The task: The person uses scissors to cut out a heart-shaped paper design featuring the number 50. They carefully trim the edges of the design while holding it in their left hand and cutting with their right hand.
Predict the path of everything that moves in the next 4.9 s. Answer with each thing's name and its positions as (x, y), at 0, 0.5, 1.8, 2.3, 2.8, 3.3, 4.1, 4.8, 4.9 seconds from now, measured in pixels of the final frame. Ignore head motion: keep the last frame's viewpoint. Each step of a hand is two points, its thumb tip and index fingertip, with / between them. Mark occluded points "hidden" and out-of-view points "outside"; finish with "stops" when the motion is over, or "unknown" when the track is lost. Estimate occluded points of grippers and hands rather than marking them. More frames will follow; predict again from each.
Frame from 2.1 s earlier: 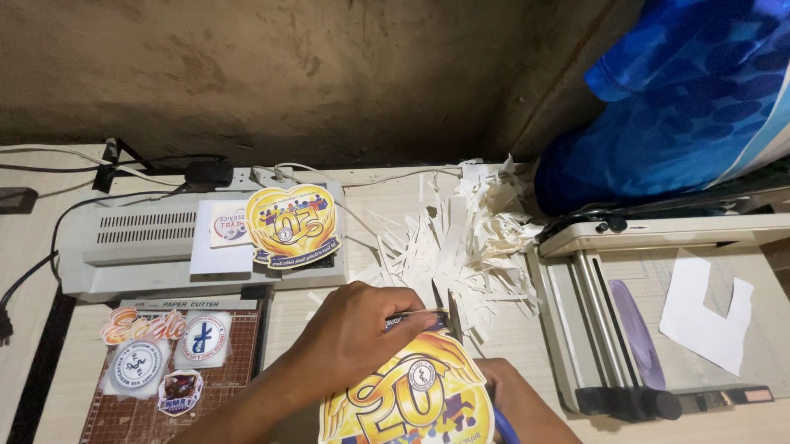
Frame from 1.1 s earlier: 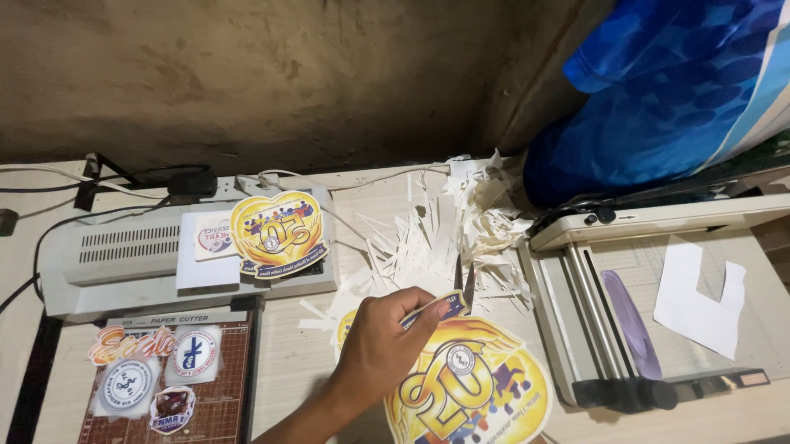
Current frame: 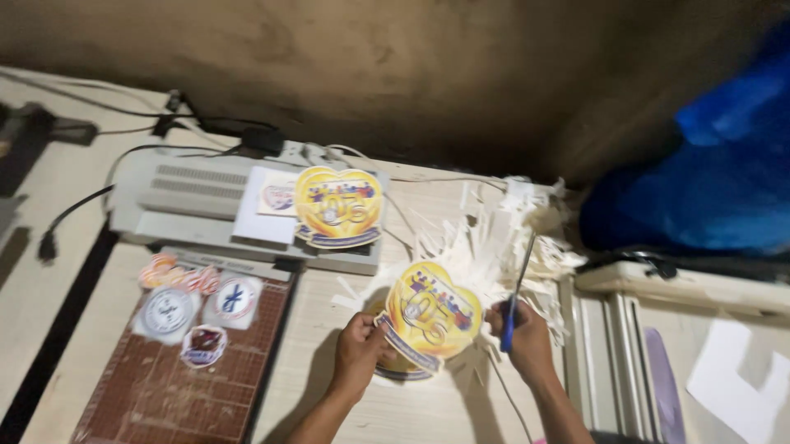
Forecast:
blue-handled scissors: (513, 302) (505, 313) (505, 316) (503, 317) (500, 317) (510, 318) (507, 303) (428, 358) (430, 356)
yellow heart-shaped 50 paper design: (427, 316) (308, 209) (332, 207) stops
yellow heart-shaped 50 paper design: (397, 368) (397, 368) (397, 368) (403, 328) (432, 312) (442, 341) (406, 316) (353, 283) (357, 284)
left hand: (386, 323)/(385, 323) (301, 238)/(299, 239) (401, 378)/(402, 359) (399, 345)/(396, 349) (430, 346)/(429, 342) (401, 342)/(411, 332) (403, 350)/(413, 348) (376, 314)/(392, 298) (384, 317)/(401, 305)
right hand: (487, 312)/(493, 311) (487, 335)/(510, 339) (490, 333)/(512, 336) (488, 337)/(509, 338) (510, 325)/(482, 330) (480, 344)/(481, 346) (475, 310)/(487, 296) (403, 397)/(408, 388) (405, 396)/(409, 388)

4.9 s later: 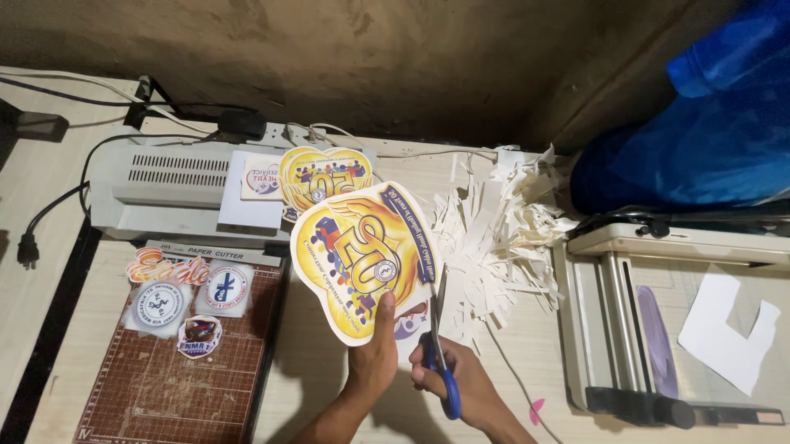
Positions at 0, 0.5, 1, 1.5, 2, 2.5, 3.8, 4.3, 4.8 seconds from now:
blue-handled scissors: (436, 333) (445, 335) (448, 337) (455, 341) (455, 342) (465, 330) (483, 332) (488, 326) (494, 319)
yellow heart-shaped 50 paper design: (363, 260) (369, 275) (365, 274) (364, 268) (368, 264) (391, 276) (405, 291) (402, 288) (408, 297)
left hand: (390, 294)/(407, 283) (416, 322)/(418, 302) (404, 308)/(417, 292) (399, 307)/(395, 283) (398, 299)/(407, 276) (411, 314)/(428, 302) (417, 333)/(432, 314) (411, 331)/(425, 317) (409, 341)/(427, 342)
right hand: (412, 373)/(416, 365) (419, 368)/(422, 371) (427, 371)/(432, 377) (435, 372)/(443, 381) (437, 375)/(447, 386) (441, 369)/(448, 371) (456, 360)/(462, 365) (469, 362)/(476, 370) (474, 358)/(482, 362)

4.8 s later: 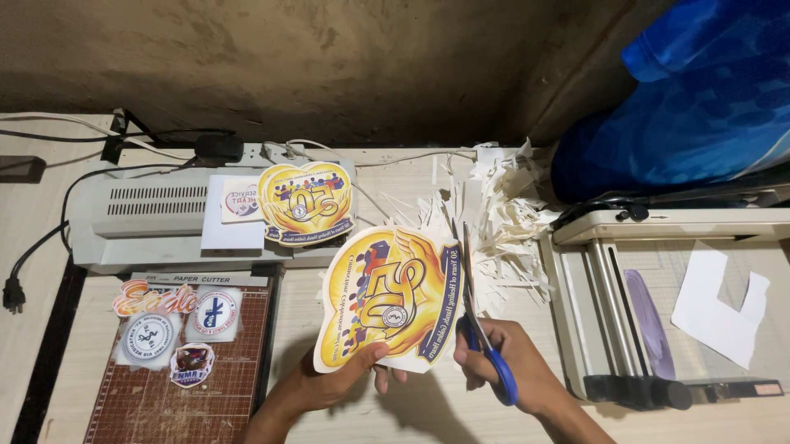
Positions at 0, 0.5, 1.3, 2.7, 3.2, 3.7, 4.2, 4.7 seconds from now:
blue-handled scissors: (472, 313) (481, 314) (524, 266) (446, 339) (452, 338) (453, 342) (460, 347) (468, 354)
yellow heart-shaped 50 paper design: (386, 300) (388, 298) (435, 252) (401, 222) (390, 232) (370, 270) (378, 251) (417, 224)
left hand: (386, 344)/(406, 343) (382, 343)/(400, 323) (382, 344)/(404, 281) (407, 289)/(409, 271) (414, 296)/(415, 269) (427, 314)/(424, 291) (412, 304)/(418, 274) (399, 303)/(422, 278)
right hand: (455, 354)/(464, 358) (469, 352)/(483, 363) (481, 293)/(477, 296) (429, 391)/(436, 381) (439, 386)/(445, 385) (432, 389)/(438, 390) (444, 394)/(456, 398) (475, 415)/(491, 414)

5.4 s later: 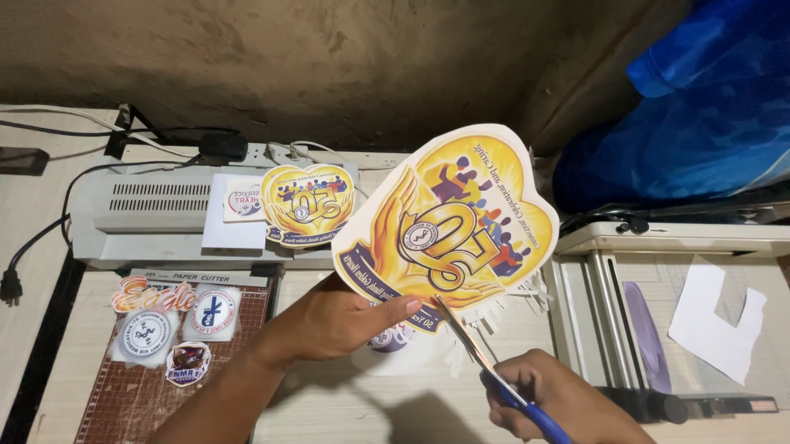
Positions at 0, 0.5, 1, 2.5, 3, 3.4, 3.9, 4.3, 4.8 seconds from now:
blue-handled scissors: (483, 364) (475, 355) (483, 347) (505, 348) (509, 358) (511, 356) (517, 341) (519, 347) (516, 341)
yellow heart-shaped 50 paper design: (447, 233) (466, 242) (447, 236) (414, 283) (413, 289) (419, 298) (416, 299) (421, 307) (424, 312)
left hand: (417, 306)/(435, 290) (432, 317)/(450, 303) (402, 282)/(409, 250) (420, 360)/(433, 329) (409, 366)/(427, 341) (413, 374)/(429, 351) (405, 367)/(422, 336) (404, 377)/(420, 347) (413, 381)/(426, 335)
right hand: (492, 422)/(515, 420) (478, 420)/(479, 377) (481, 414)/(493, 405) (483, 387)/(491, 391) (481, 397)/(489, 396) (477, 388)/(479, 382) (502, 392)/(512, 397) (490, 391)/(485, 383) (479, 390)/(472, 375)

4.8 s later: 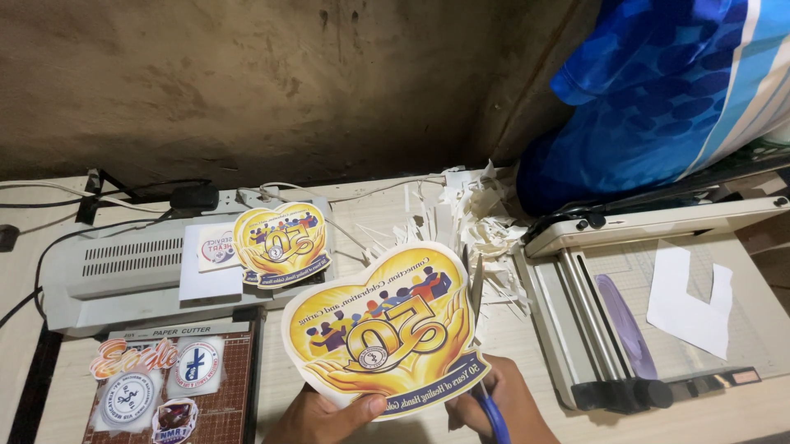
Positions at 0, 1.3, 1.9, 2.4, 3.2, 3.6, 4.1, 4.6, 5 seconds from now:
blue-handled scissors: (478, 345) (505, 362) (486, 357) (488, 375) (495, 411) (489, 401) (481, 414) (496, 432) (502, 441)
yellow heart-shaped 50 paper design: (385, 331) (355, 314) (372, 333) (395, 353) (384, 389) (386, 361) (401, 381) (408, 410) (402, 410)
left hand: (379, 401)/(391, 354) (298, 367)/(327, 305) (330, 382)/(354, 351) (373, 419)/(385, 371) outside/(372, 404) (332, 442)/(341, 373) (393, 421)/(386, 390) outside/(399, 443) outside/(391, 436)
right hand: (448, 400)/(442, 386) (532, 410)/(551, 399) (494, 424)/(501, 411) (456, 413)/(443, 399) outside outside outside outside outside

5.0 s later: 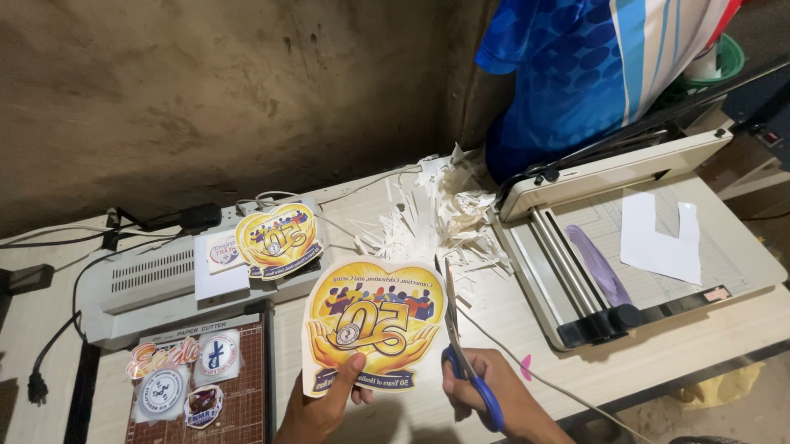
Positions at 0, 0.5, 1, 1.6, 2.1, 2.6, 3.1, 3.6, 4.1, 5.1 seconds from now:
blue-handled scissors: (454, 339) (467, 347) (471, 341) (481, 340) (486, 343) (450, 342) (433, 345) (426, 348) (426, 333) (429, 312)
yellow heart-shaped 50 paper design: (373, 327) (367, 326) (373, 325) (373, 320) (365, 318) (352, 284) (343, 284) (351, 289) (353, 281) (365, 272)
left hand: (360, 356)/(368, 350) (351, 355)/(355, 349) (350, 352)/(354, 346) (347, 342)/(352, 327) (338, 338)/(346, 325) (362, 372)/(359, 307) (380, 359)/(375, 313) (371, 319)/(374, 307) (370, 312)/(374, 299) (382, 306)/(391, 307)
right hand: (443, 381)/(451, 387) (460, 388)/(472, 394) (466, 388)/(476, 388) (481, 382)/(497, 382) (492, 381)/(502, 386) (437, 382)/(451, 388) (419, 376)/(430, 386) (411, 386)/(424, 390) (416, 370)/(426, 374) (422, 349)/(428, 351)

